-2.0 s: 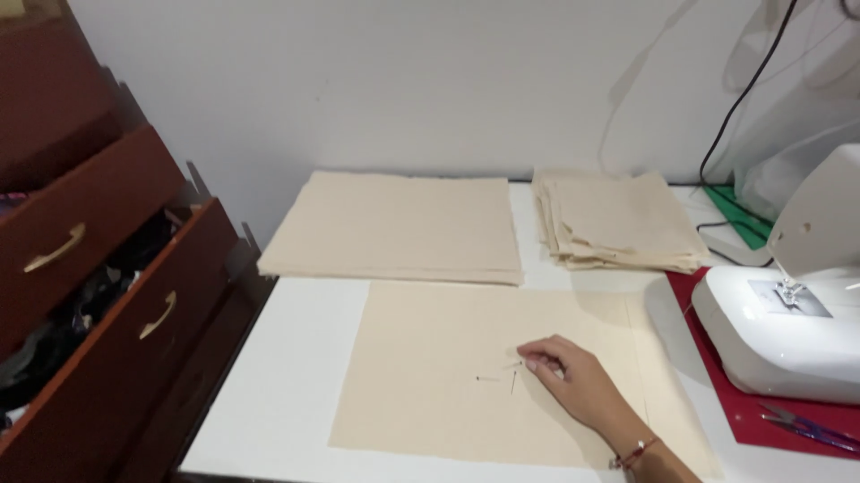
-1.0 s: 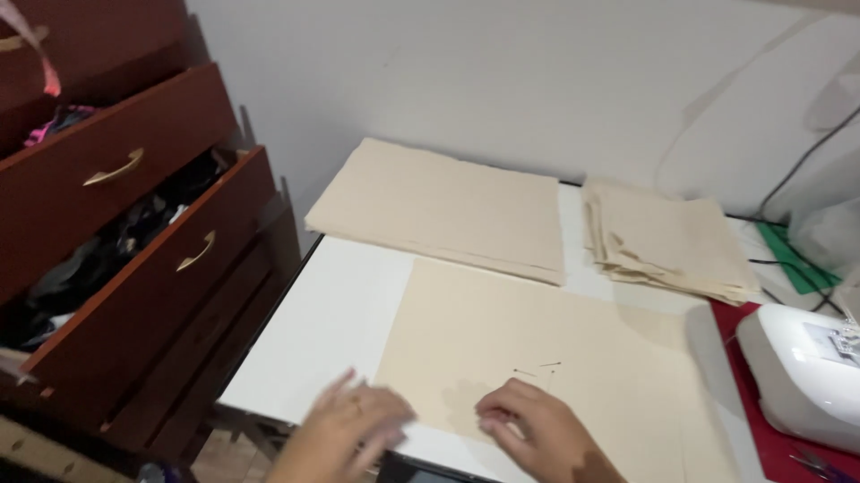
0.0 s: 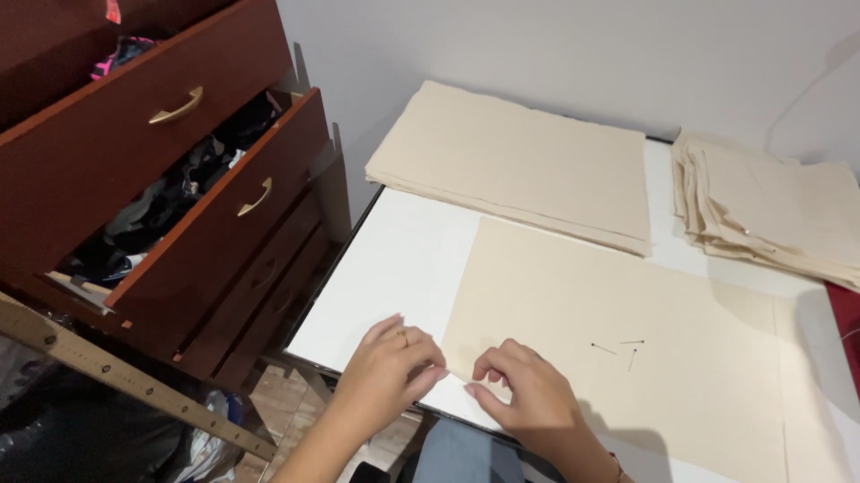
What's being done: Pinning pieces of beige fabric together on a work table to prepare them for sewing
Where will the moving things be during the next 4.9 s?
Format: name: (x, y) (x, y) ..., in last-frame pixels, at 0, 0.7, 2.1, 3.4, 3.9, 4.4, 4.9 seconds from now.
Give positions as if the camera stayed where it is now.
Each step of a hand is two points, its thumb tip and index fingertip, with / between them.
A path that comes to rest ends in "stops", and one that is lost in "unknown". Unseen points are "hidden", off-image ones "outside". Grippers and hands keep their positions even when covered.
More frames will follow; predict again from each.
beige fabric sheet: (629, 349) (629, 348) (629, 348) (629, 351) (615, 350) stops
left hand: (445, 371)/(439, 368) (442, 363)/(430, 365) (469, 429)/(455, 374) (509, 467)/(493, 384) (488, 459)/(481, 381) outside/(495, 388) outside/(517, 397)
right hand: (471, 386)/(479, 384) (468, 374)/(482, 383) (473, 380)/(483, 383) (517, 399)/(538, 405) (527, 400)/(537, 408) (537, 411)/(544, 413) (548, 417)/(561, 420)

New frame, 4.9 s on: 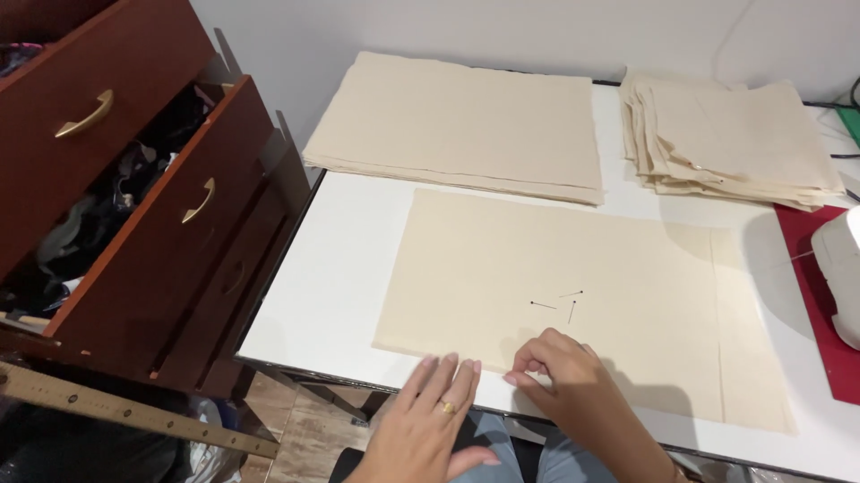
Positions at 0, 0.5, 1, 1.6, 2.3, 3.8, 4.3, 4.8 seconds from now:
left hand: (503, 461)/(477, 362) (523, 461)/(499, 369) (542, 463)/(520, 373) (560, 468)/(538, 378) (586, 472)/(563, 379) (625, 468)/(615, 393) (645, 480)/(634, 396) (657, 482)/(647, 398)
right hand: (511, 376)/(524, 376) (535, 380)/(548, 382) (556, 384)/(563, 388) (580, 387)/(580, 390) (597, 387)/(606, 394) (637, 399)/(649, 409) (652, 404)/(671, 408) (674, 406)/(688, 409)

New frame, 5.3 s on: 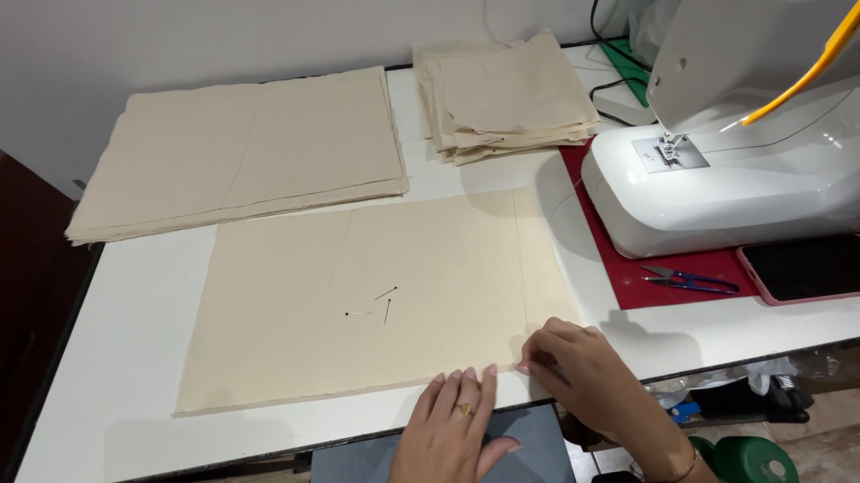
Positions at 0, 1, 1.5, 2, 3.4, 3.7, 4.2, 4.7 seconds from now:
left hand: (523, 444)/(491, 370) (522, 368)/(525, 365) unknown
right hand: (522, 366)/(531, 366) (542, 361)/(558, 358) (556, 348)/(567, 355) (563, 347)/(576, 345) (596, 348)/(594, 352) (585, 352)/(593, 352) (580, 351)/(594, 350) (584, 349)/(602, 345)

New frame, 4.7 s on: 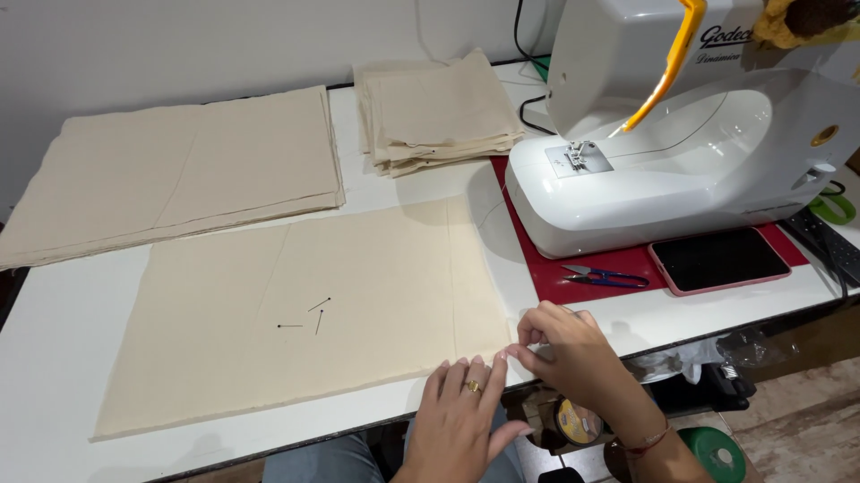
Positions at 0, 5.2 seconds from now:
beige fabric sheet: (308, 306) (256, 344)
left hand: (530, 426)/(503, 354) outside
right hand: (510, 351)/(527, 347) (180, 458)/(156, 453)

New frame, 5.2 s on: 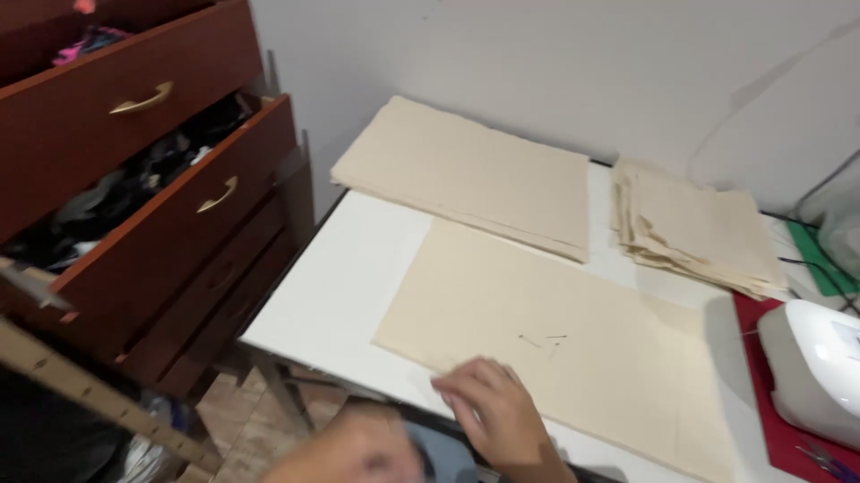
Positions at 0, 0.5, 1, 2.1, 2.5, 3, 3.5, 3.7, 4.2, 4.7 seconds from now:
beige fabric sheet: (554, 345) (548, 330) (547, 331) (539, 332) (542, 333) stops
left hand: (410, 434)/(404, 442) (390, 367)/(397, 347) (384, 343)/(372, 348) (380, 343)/(375, 340) (384, 336)/(370, 339) (385, 349)/(393, 340) (414, 399)/(402, 344) (428, 429)/(412, 349) (429, 462)/(433, 353) (428, 446)/(454, 361)
right hand: (450, 394)/(436, 380) (414, 353)/(409, 348) (410, 357)/(412, 350) (408, 349)/(413, 360) (401, 346)/(422, 361) (403, 346)/(421, 361) (422, 355)/(433, 367) (423, 355)/(439, 369) (442, 362)/(460, 377) (468, 374)/(482, 385)

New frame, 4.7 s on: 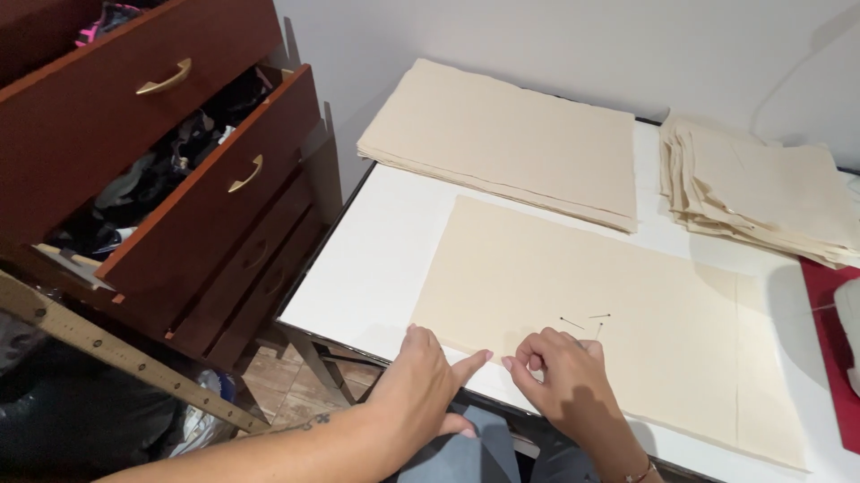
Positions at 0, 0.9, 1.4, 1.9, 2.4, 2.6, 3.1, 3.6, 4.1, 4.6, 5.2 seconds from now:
beige fabric sheet: (594, 322) (582, 319) (581, 316) (590, 322) (587, 324) (586, 321) (579, 318) stops
black-headed sewing pin: (572, 323) (520, 307) (490, 298) (508, 299) (496, 360) (484, 358) (469, 351) (474, 352) (468, 350) stops
left hand: (469, 439)/(492, 351) (472, 426)/(501, 352) (460, 405)/(496, 356) (467, 424)/(501, 350) (469, 436)/(499, 350) (468, 428)/(478, 340) (455, 404)/(438, 334) (457, 408)/(439, 337) (456, 411)/(441, 336) (466, 410)/(450, 343) (470, 405)/(456, 346)
right hand: (508, 363)/(523, 375) (534, 308)/(532, 312) (492, 294)/(492, 298) (517, 301)/(518, 307) (507, 370)/(502, 368) (501, 364)/(495, 366) (488, 357)/(479, 356) (490, 353)/(484, 351) (488, 354)/(479, 356) (477, 353)/(470, 349) (486, 348)/(476, 351)

